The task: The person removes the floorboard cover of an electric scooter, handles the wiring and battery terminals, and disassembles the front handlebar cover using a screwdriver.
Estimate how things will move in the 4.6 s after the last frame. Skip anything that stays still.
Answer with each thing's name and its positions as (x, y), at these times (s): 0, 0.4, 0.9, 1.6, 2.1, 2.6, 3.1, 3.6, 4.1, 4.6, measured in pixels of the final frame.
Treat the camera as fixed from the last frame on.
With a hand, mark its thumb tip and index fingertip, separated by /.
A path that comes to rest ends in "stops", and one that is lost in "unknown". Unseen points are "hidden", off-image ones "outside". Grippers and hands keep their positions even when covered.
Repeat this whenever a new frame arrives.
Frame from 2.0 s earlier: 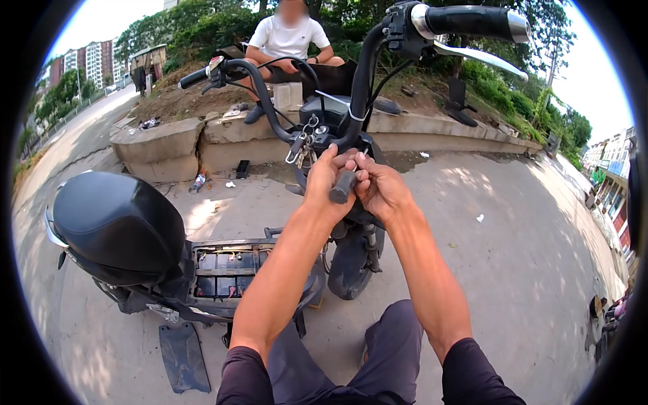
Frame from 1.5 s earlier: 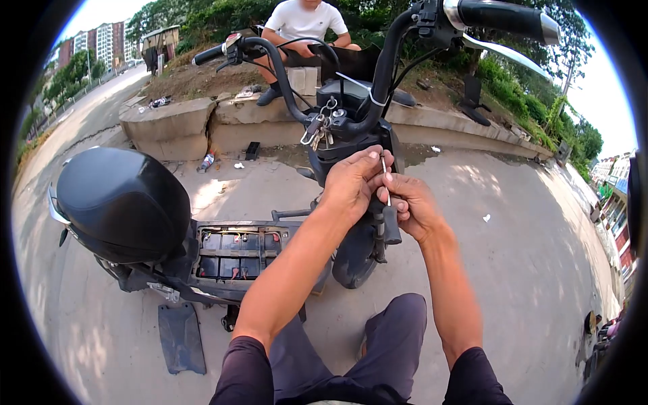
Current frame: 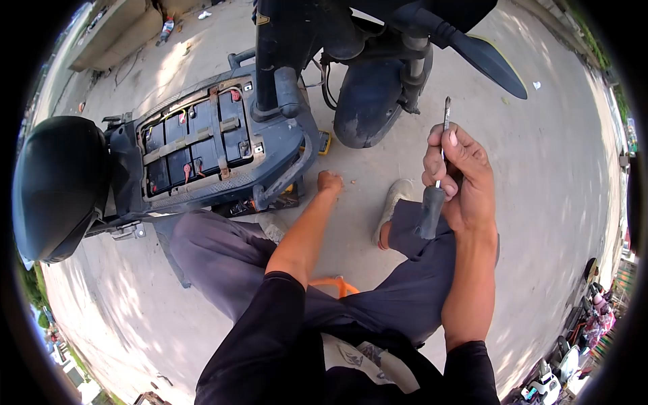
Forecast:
screwdriver with dark gray handle: (437, 184) (417, 159) (414, 184) (396, 43) (408, 47) (436, 18) (417, 34) (430, 24) (427, 29) (420, 23)
left hand: (341, 177)/(342, 177) (355, 189)/(361, 192) (392, 244)/(374, 182) (392, 82)/(358, 29) (394, 88)/(366, 32) (415, 78)/(371, 9) (374, 11)/(419, 70) (433, 87)/(375, 59) (429, 94)/(334, 56) (438, 83)/(350, 71)
right hand: (452, 126)/(432, 139) (446, 113)/(427, 117) (475, 128)/(440, 124) outside (455, 4)/outside (474, 6)/outside (456, 10)/outside outside outside (460, 1)/outside

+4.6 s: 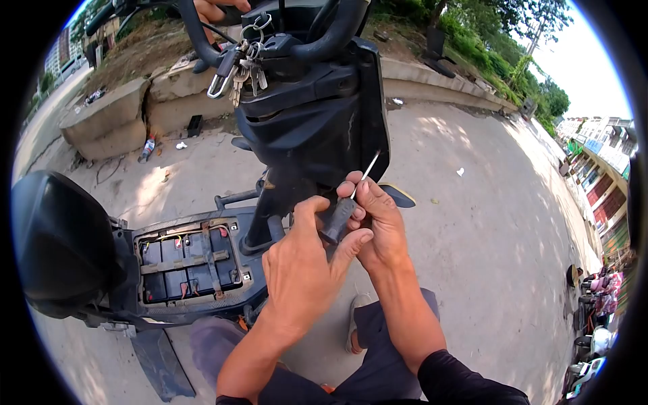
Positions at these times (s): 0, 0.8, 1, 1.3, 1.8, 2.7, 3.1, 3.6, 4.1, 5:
screwdriver with dark gray handle: (351, 198) (353, 204) (359, 208) (351, 207) (348, 209) (393, 247) (436, 249) (433, 240) (364, 259) (348, 227)
left hand: (356, 221)/(330, 221) (350, 236)/(327, 232) (364, 231)/(336, 223) (342, 233)/(323, 228) (331, 207)/(333, 227) (345, 189)/(357, 180) (341, 322)/(343, 326) (303, 292)/(300, 286) (363, 269)/(367, 276) (346, 242)/(340, 247)
right hand: (366, 180)/(351, 175) (375, 172)/(354, 172) (377, 174)/(358, 177) (374, 172)/(355, 173) (373, 173)/(353, 171) (388, 207)/(387, 224) (442, 212)/(425, 224) (444, 212)/(430, 217) (374, 229)/(363, 237) (358, 200)/(346, 204)

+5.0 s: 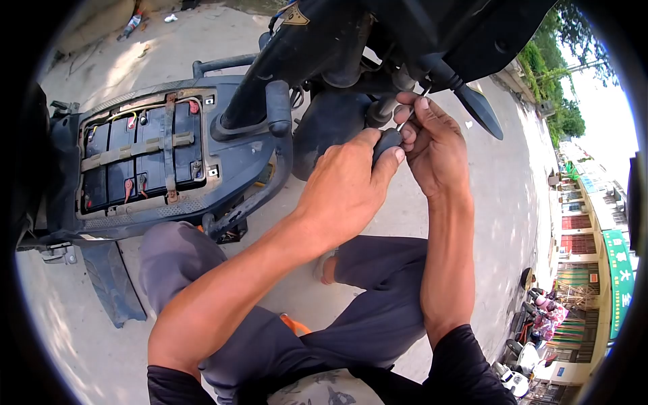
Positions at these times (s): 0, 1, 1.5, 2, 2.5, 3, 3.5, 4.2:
left hand: (396, 152)/(375, 157) (395, 155)/(376, 142) (409, 142)/(388, 153) (396, 163)/(364, 159) (395, 157)/(368, 134) (409, 158)/(374, 140) (379, 105)/(374, 124) (378, 71)/(413, 84)
right hand: (422, 97)/(400, 96) (423, 98)/(399, 96) (426, 99)/(402, 94) (422, 98)/(407, 98) (421, 96)/(408, 99) (425, 97)/(411, 103) (427, 94)/(404, 105) (432, 98)/(412, 105)

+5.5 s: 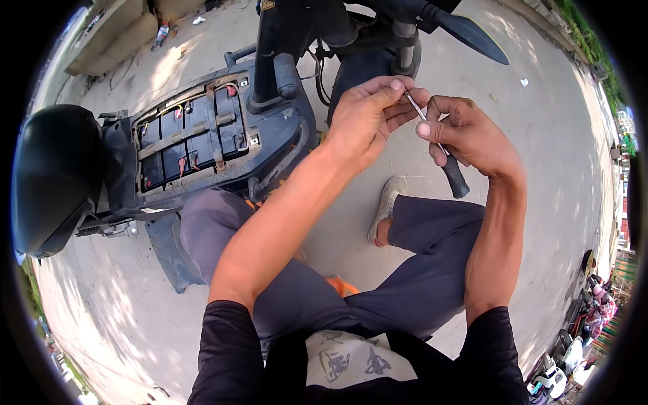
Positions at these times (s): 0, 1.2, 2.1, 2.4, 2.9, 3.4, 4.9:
screwdriver with dark gray handle: (444, 152) (443, 150) (284, 39) hidden (253, 35) (203, 10) hidden
black scooter handlebar and front cover assembly: (364, 8) (364, 8) (364, 8) (364, 8) outside outside outside
left hand: (398, 81)/(409, 83) (339, 166)/(336, 162) (307, 113)/(233, 17) unknown
right hand: (416, 126)/(432, 137) (435, 144)/(444, 148) unknown

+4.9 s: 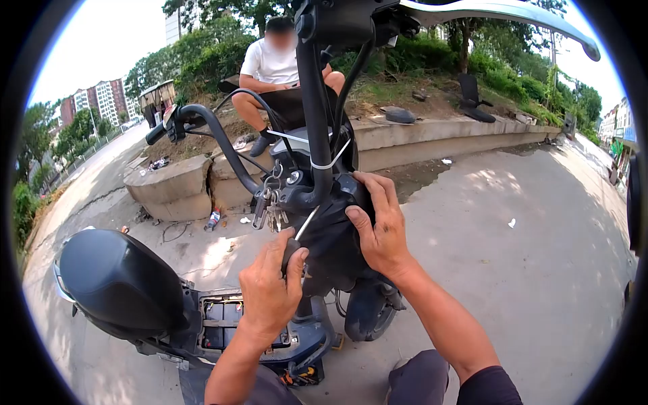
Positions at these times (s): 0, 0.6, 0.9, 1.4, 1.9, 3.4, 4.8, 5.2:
screwdriver with dark gray handle: (297, 239) (293, 239) (288, 247) (290, 242) (297, 238) (303, 237) (312, 234) (305, 228)
left hand: (302, 251)/(292, 232) (298, 253)/(287, 233) (292, 260)/(282, 241) (296, 255)/(284, 235) (303, 250)/(292, 231) (308, 244)/(299, 241) (308, 217)/(291, 234) (281, 218)/(300, 233)

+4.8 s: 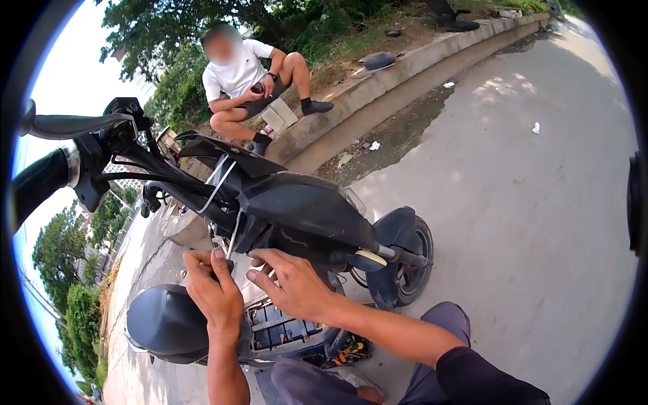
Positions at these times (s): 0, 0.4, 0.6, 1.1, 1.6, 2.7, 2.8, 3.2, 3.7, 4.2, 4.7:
screwdriver with dark gray handle: (229, 257) (232, 250) (237, 256) (228, 258) (225, 259) (223, 266) (222, 269) (228, 270) (229, 270) (248, 261) (238, 282)
left hand: (213, 249)/(217, 261) (213, 249)/(229, 255) (243, 268)/(225, 258) (208, 269)/(234, 278) (221, 274)/(237, 278) (222, 283)/(230, 277) (209, 274)/(237, 279) (218, 283)/(228, 282) (206, 266)/(198, 251) (229, 260)/(238, 242) (227, 254)/(242, 249)
right hand: (254, 276)/(255, 260) (230, 251)/(222, 258) (235, 235)/(226, 247) (228, 258)/(221, 261) (217, 261)/(220, 264) (212, 267)/(225, 268) (206, 269)/(219, 268) (215, 269)/(230, 264) (219, 265)/(237, 268) (232, 264)/(245, 266) (226, 268)/(237, 273)

